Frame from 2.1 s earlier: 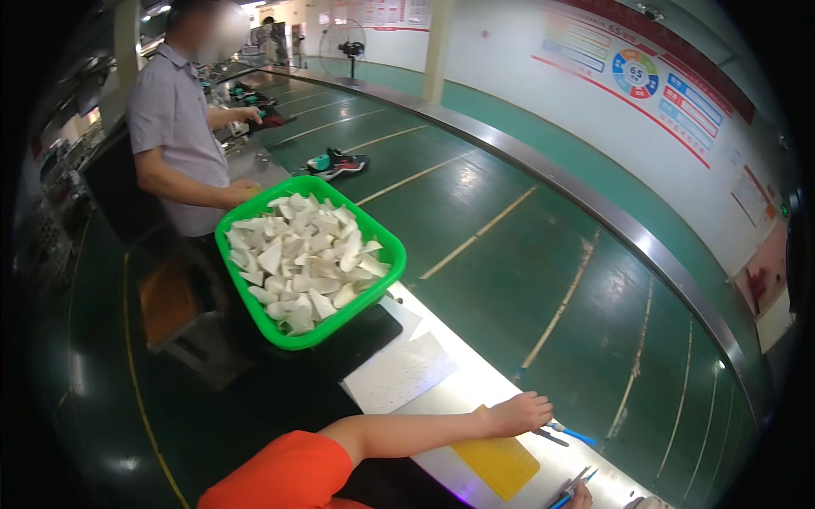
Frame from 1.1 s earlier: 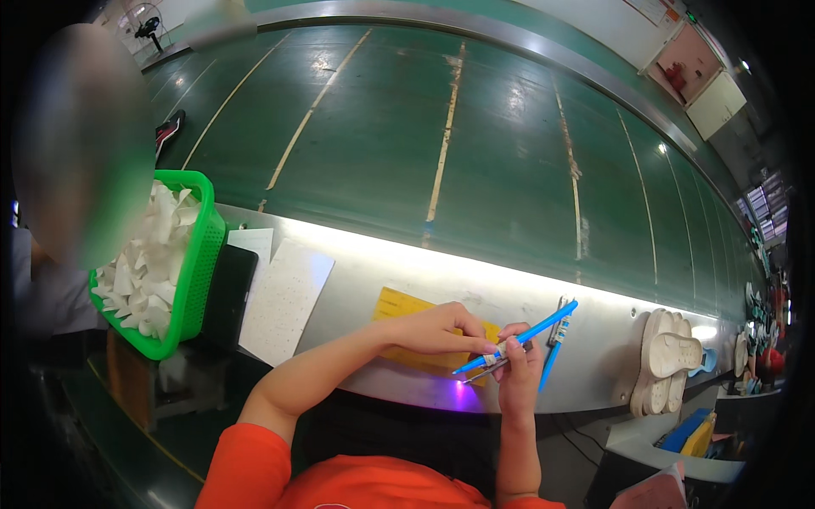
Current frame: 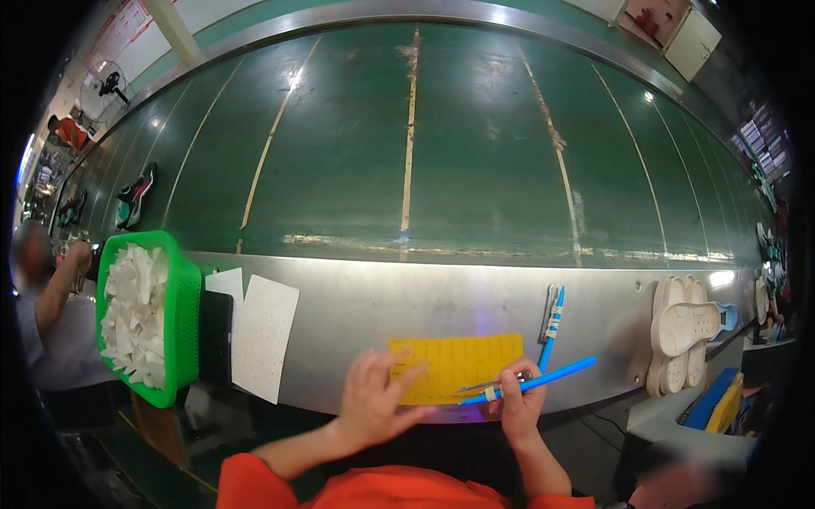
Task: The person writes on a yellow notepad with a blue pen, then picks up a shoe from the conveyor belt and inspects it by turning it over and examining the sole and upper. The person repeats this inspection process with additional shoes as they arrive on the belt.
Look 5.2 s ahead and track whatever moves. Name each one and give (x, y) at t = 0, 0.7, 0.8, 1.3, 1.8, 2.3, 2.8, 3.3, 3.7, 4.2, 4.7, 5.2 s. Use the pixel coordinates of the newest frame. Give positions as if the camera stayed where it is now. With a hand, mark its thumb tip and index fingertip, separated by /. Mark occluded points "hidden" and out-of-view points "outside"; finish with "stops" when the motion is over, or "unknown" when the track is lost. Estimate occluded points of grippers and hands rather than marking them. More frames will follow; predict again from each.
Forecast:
blue pen bound to metal snips: (528, 383) (492, 334) (486, 337) (516, 363) (492, 398) (486, 388) (492, 395) (489, 409) (488, 365) (484, 364) (495, 368) (517, 412)
left hand: (431, 408)/(421, 364) (435, 349)/(447, 343) (436, 355)/(447, 354) (406, 362)/(415, 340) (409, 362)/(413, 336) (409, 359)/(413, 336) (408, 360)/(414, 335) (409, 361)/(415, 334) (406, 360)/(411, 332) (407, 359)/(411, 331) (407, 362)/(410, 335) (448, 411)/(459, 372)
right hand: (502, 374)/(503, 377) (461, 325)/(464, 329) (467, 329)/(466, 331) (472, 350)/(491, 344) (445, 392)/(466, 381) (453, 377)/(471, 373) (451, 383)/(465, 379) (446, 389)/(455, 394) (451, 349)/(472, 350) (449, 352)/(464, 350) (460, 350)/(479, 350) (482, 395)/(500, 389)

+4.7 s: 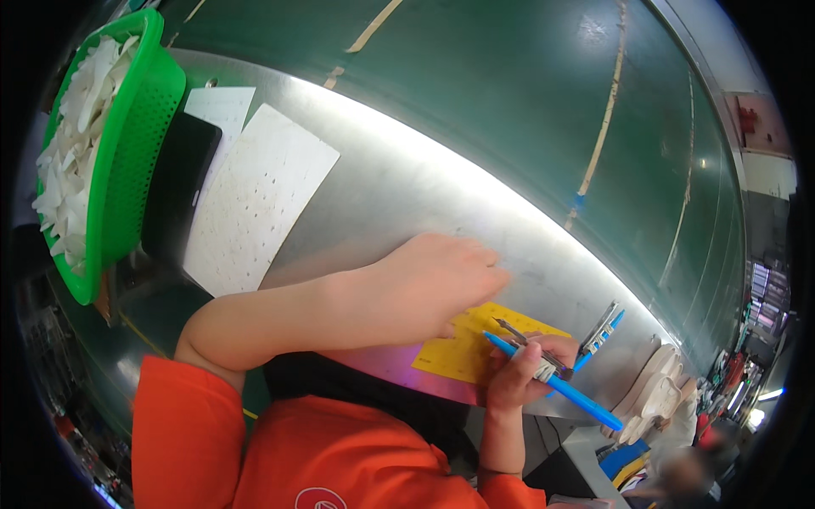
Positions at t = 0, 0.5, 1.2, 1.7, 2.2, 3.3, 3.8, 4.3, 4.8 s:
yellow notepad card: (488, 345) (510, 340) (496, 349) (473, 343) stops
blue pen bound to metal snips: (554, 380) (553, 436) (544, 391) (541, 368) (548, 369) (549, 365) (558, 356) (568, 336) (567, 357)
left hand: (451, 323)/(480, 297) (486, 411)/(525, 376) (527, 327)/(521, 296) (508, 270)/(501, 253) (533, 326)/(543, 286) (470, 312)/(466, 307) (475, 320)/(475, 305) (502, 361)/(500, 348) (504, 295)/(495, 279)
right hand: (530, 344)/(536, 343) (535, 411)/(542, 401) (503, 348)/(518, 354) (506, 323)/(515, 330) (500, 321)/(504, 326) (512, 313)/(515, 324) (518, 312)/(533, 313) (559, 362)/(533, 313) (544, 338)/(550, 329)

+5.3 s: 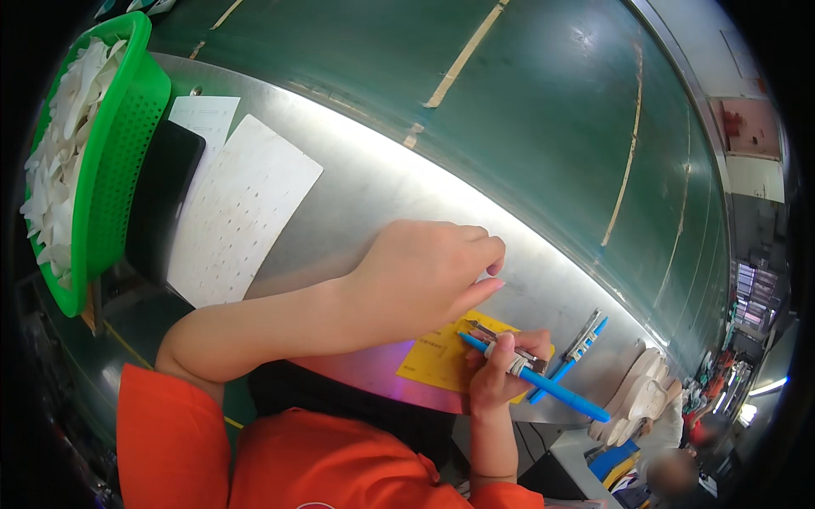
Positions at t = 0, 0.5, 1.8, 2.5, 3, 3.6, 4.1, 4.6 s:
blue pen bound to metal snips: (531, 377) (528, 380) (532, 381) (533, 375) (517, 392) (514, 390) (520, 385) (515, 390)
left hand: (492, 283)/(484, 271) (490, 291)/(487, 280) (448, 328)/(457, 322) (449, 329)/(468, 306) (422, 330)/(463, 298) stops
right hand: (503, 337)/(509, 342) (491, 335)/(503, 344) (494, 326)/(497, 343) (500, 328)/(502, 342) (482, 340)/(490, 344) (484, 340)/(494, 346) (496, 337)/(498, 345) (473, 338)/(491, 345)

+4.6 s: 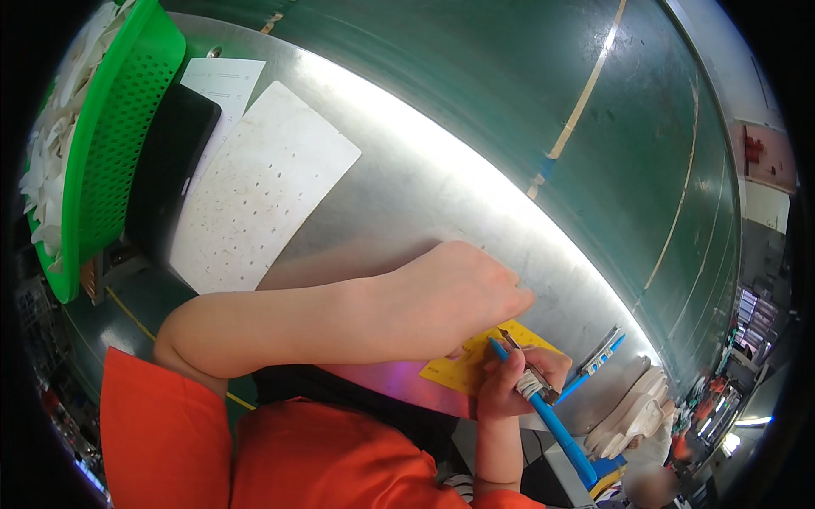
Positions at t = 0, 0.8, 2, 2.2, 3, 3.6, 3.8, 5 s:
yellow notepad card: (486, 360) (486, 360) (486, 360) (486, 360) outside outside outside (494, 504)
blue pen bound to metal snips: (541, 406) (568, 347) (560, 343) (557, 341) outside outside outside outside
white paper sheet: (261, 186) (261, 186) (255, 143) (239, 163) stops
left hand: (456, 338)/(501, 305) (442, 339)/(453, 300) (296, 192)/(275, 186) (377, 386)/(344, 385) outside outside outside outside/(449, 497)
right hand: (509, 351)/(523, 356) (551, 305)/(539, 321) (546, 308)/(533, 317) (542, 311)/(525, 321) outside outside outside outside

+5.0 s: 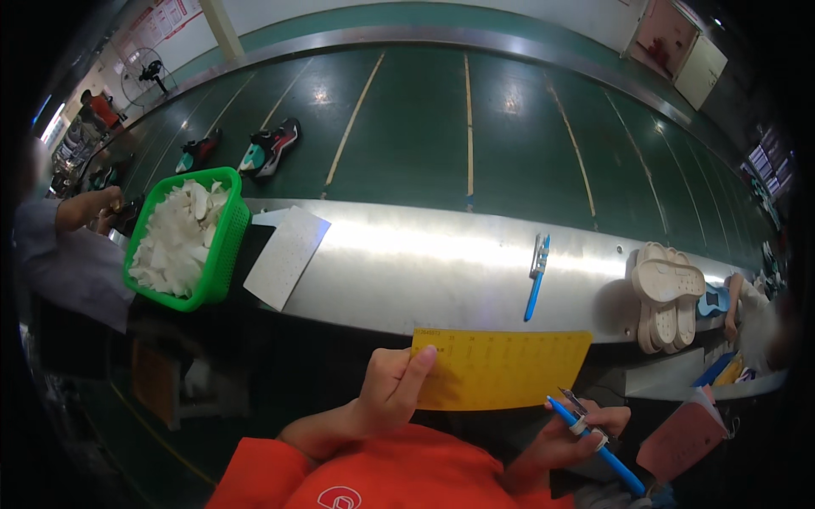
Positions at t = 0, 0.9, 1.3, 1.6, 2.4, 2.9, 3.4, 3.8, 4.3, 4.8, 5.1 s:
yellow notepad card: (498, 369) (468, 321) (461, 311) (459, 306) stops
blue pen bound to metal snips: (593, 442) (551, 424) (534, 359) (526, 339) (533, 356) (526, 343) (511, 334) (510, 335) (502, 310) (469, 285) (454, 281)
left hand: (437, 350)/(448, 369) (417, 299)/(428, 319) (419, 307)/(396, 308) (463, 381)/(461, 330) (472, 380)/(478, 355) (474, 366)/(475, 339) (466, 364)/(451, 350) (469, 366)/(455, 352) (429, 330)/(410, 294) (422, 319)/(415, 284) (422, 318)/(416, 286)
right hand: (606, 436)/(594, 412) (500, 486)/(516, 483) (501, 378)/(502, 372) (510, 343)/(503, 351) (519, 353)/(506, 368) (516, 335)/(507, 349) (496, 331)/(488, 348) (497, 330)/(488, 348) (489, 306)/(489, 317) (454, 297)/(465, 302) (449, 297)/(456, 306)

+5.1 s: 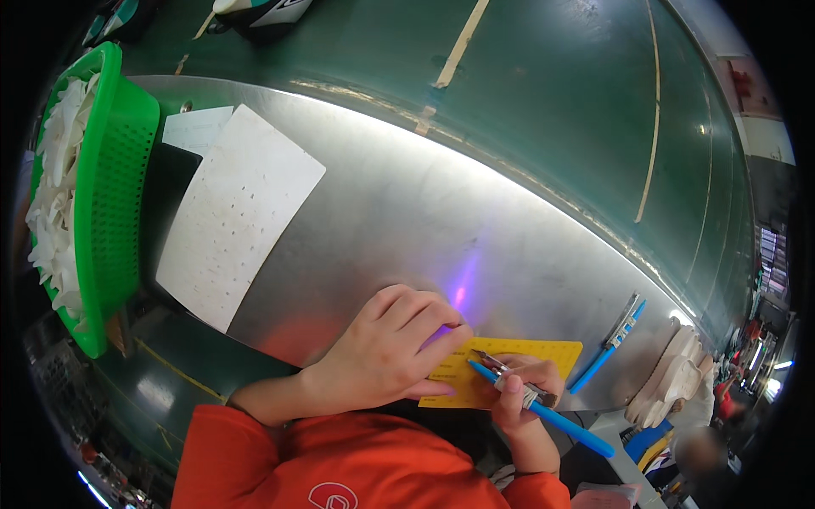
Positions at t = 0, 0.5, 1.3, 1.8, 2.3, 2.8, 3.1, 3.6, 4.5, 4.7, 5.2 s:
blue pen bound to metal snips: (539, 407) (537, 414) (585, 411) (541, 464) (493, 373) (386, 279) stops
blue pen bound to metal snips: (610, 346) (610, 346) (610, 346) (610, 346) (610, 346) (608, 334) (555, 437) (541, 455) (553, 450) (539, 412) (524, 420)
left hand: (455, 385)/(459, 333) (454, 384)/(461, 335) (453, 385)/(465, 334) (474, 444)/(478, 433) (429, 402)/(429, 392) (335, 307)/(331, 295) (438, 429)/(448, 419) (479, 451)/(485, 440) (441, 437)/(433, 416) (438, 405)/(434, 387) (442, 401)/(427, 392)
right hand: (506, 374)/(506, 377) (499, 377)/(501, 383) (580, 385)/(574, 382) (488, 448)/(508, 426) (582, 384)/(588, 355) (605, 340)/(631, 319) (553, 443)/(580, 393) (556, 458)/(529, 425) (500, 433)/(518, 424) (486, 389)/(498, 386) (475, 381)/(487, 383)

